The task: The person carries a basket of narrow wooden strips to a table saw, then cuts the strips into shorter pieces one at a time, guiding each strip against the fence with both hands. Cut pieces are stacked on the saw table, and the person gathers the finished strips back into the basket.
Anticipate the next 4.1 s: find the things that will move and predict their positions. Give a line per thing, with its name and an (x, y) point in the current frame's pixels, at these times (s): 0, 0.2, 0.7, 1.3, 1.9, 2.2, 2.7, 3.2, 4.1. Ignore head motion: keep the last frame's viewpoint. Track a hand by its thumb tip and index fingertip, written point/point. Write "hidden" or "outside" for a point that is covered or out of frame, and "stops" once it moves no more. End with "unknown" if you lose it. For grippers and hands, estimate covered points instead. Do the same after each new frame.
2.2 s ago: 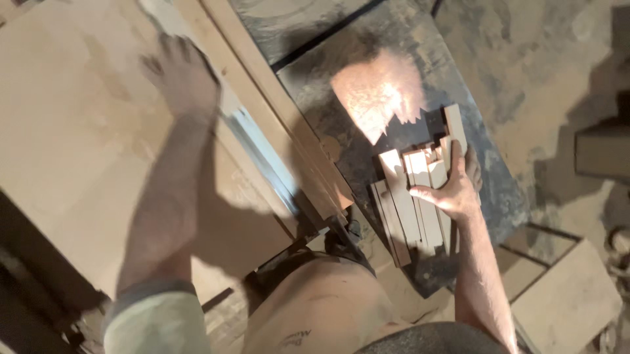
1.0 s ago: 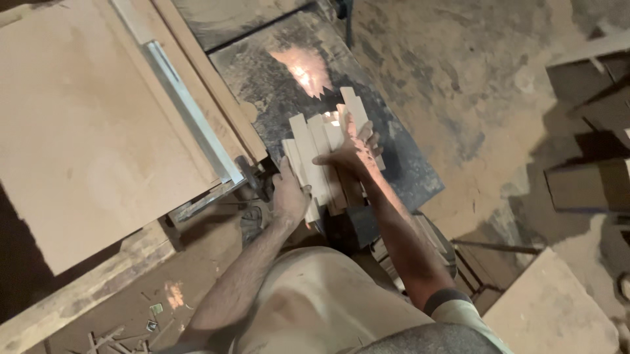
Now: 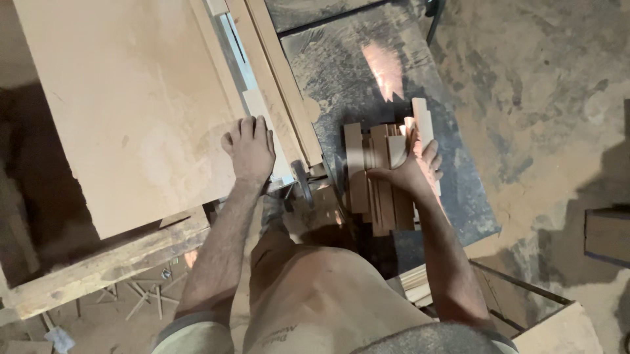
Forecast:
narrow wooden strip: (268, 138) (262, 120) (223, 13) outside outside outside outside outside hidden
narrow wooden strip: (355, 167) (355, 167) (355, 167) (346, 168) (356, 161) (266, 130) (267, 134) (257, 112) outside
left hand: (270, 133)/(261, 116) (262, 120)/(255, 103) (219, 18)/(218, 5) (348, 168)/(344, 141) (362, 142)/(346, 117) (260, 126)/(244, 102) (267, 148)/(257, 122) (267, 144)/(256, 109) (339, 122)/(338, 111)
right hand: (369, 176)/(421, 125) (373, 180)/(425, 133) (375, 187)/(430, 142) (370, 173)/(418, 133) (365, 150)/(413, 115) (368, 149)/(411, 117) (379, 159)/(427, 121) (383, 172)/(436, 132) (378, 168)/(430, 129)

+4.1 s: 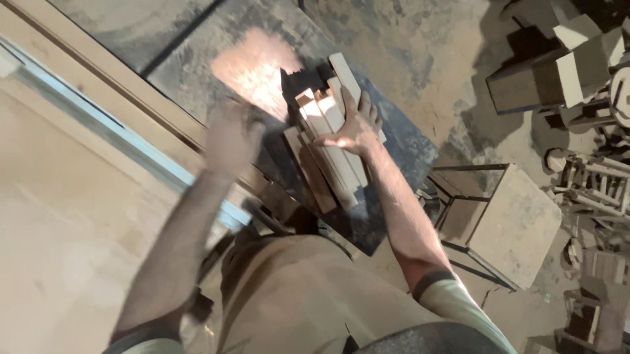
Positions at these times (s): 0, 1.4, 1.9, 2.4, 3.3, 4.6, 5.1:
narrow wooden strip: (309, 171) (181, 179) (187, 170) (121, 124) (30, 67) (30, 67) hidden
narrow wooden strip: hidden hidden (326, 165) (326, 165) (321, 162) (170, 167) (31, 62)
left hand: (258, 128)/(252, 118) (186, 202)/(190, 184) (196, 171)/(176, 161) (128, 126)/(106, 110) (324, 171)/(303, 138) (181, 161)/(163, 149) (44, 66)/(28, 51)
right hand: (317, 147)/(344, 87) (317, 137)/(338, 76) (324, 149)/(345, 84) (333, 158)/(357, 91) (320, 148)/(342, 87) (320, 152)/(345, 88) (329, 156)/(353, 93)

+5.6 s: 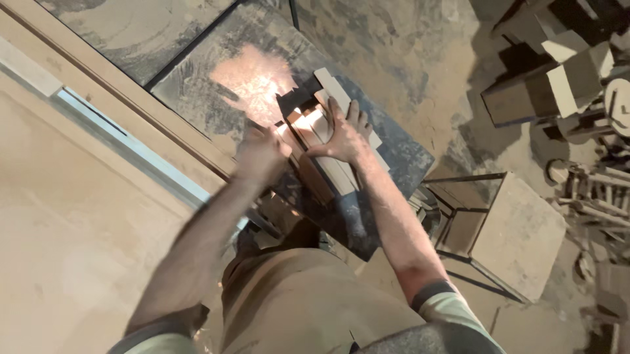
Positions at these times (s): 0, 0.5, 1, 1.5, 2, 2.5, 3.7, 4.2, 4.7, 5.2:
narrow wooden strip: (300, 162) (291, 177) (194, 192) (134, 151) (24, 60) (14, 70) (14, 70) (14, 70) hidden hidden
narrow wooden strip: hidden hidden hidden hidden hidden (312, 159) (200, 195) (126, 147) (16, 61) (23, 74)
left hand: (270, 150)/(265, 135) (277, 156)/(255, 131) (184, 181)/(168, 171) (152, 146)/(137, 139) (23, 49)/(25, 43) (313, 145)/(285, 137) (192, 178)/(180, 172) (146, 147)/(127, 131) (19, 46)/(13, 38) (307, 153)/(283, 118)
right hand: (311, 158)/(333, 97) (298, 148)/(317, 87) (303, 151)/(320, 90) (318, 161)/(335, 100) (319, 168)/(342, 106) (314, 159)/(327, 98) (315, 153)/(325, 95) (329, 165)/(341, 108) (328, 170)/(346, 112) (309, 152)/(321, 96)

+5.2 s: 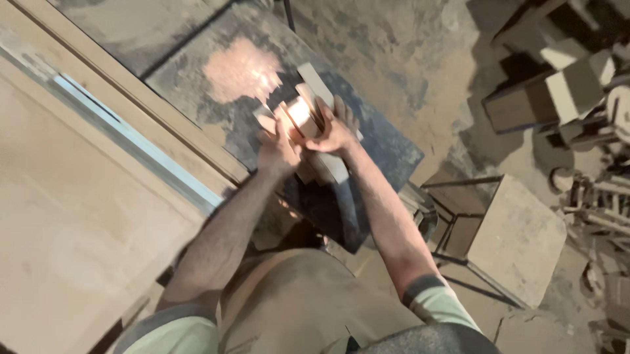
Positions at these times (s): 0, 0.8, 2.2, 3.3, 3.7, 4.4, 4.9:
narrow wooden strip: (283, 146) (175, 196) (42, 65) (40, 75) (40, 75) hidden hidden
narrow wooden strip: hidden hidden hidden (187, 192) (191, 183) (53, 73) (40, 69)
left hand: (298, 148)/(275, 114) (175, 194)/(182, 174) (60, 56)/(59, 52) (205, 183)/(160, 169) (194, 178)/(179, 170) (62, 70)/(45, 57) (253, 125)/(237, 115)
right hand: (300, 147)/(313, 93) (294, 142)/(304, 90) (312, 158)/(329, 110) (289, 142)/(301, 93) (296, 142)/(309, 96) (309, 154)/(326, 108) (304, 146)/(322, 103)

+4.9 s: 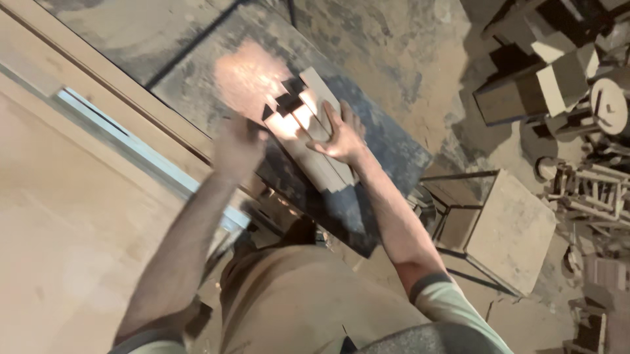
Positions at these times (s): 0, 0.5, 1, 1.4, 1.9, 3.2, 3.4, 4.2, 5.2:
narrow wooden strip: (298, 153) (290, 156) (202, 191) (164, 166) (37, 75) (50, 92) (50, 92) hidden hidden
narrow wooden strip: hidden hidden hidden hidden hidden (189, 203) (202, 192) (37, 80) (32, 69)
left hand: (260, 130)/(243, 118) (292, 152)/(261, 119) (198, 182)/(188, 179) (172, 163)/(155, 151) (49, 72)/(28, 57) (189, 187)/(153, 180) (199, 182)/(185, 174) (41, 68)/(27, 58) (284, 149)/(263, 127)
right hand: (309, 148)/(327, 103) (298, 144)/(315, 97) (305, 147)/(322, 99) (314, 153)/(332, 107) (313, 154)/(332, 111) (299, 146)/(316, 97) (304, 146)/(322, 99) (315, 154)/(337, 110) (308, 148)/(328, 99)

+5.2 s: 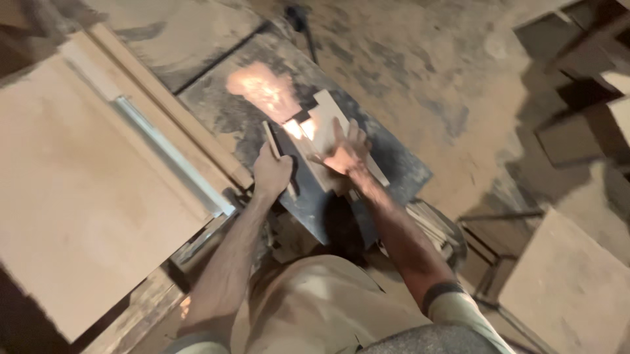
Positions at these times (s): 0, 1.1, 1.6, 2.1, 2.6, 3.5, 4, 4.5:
narrow wooden strip: (280, 159) (143, 132) (77, 64) (95, 82) (95, 82) (95, 82) (95, 82) hidden
narrow wooden strip: hidden hidden hidden (308, 155) (302, 152) (209, 187) (201, 183) (205, 184)
left hand: (282, 157)/(267, 136) (182, 154)/(170, 141) (110, 80)/(103, 71) (300, 151)/(292, 137) (306, 144)/(291, 130) (208, 185)/(202, 169) (203, 186)/(196, 169) (219, 191)/(204, 189)
right hand: (311, 162)/(335, 118) (318, 174)/(332, 132) (315, 169)/(335, 126) (315, 157)/(341, 117) (320, 168)/(336, 121) (302, 170)/(324, 118) (303, 169)/(324, 121) (307, 166)/(326, 121)

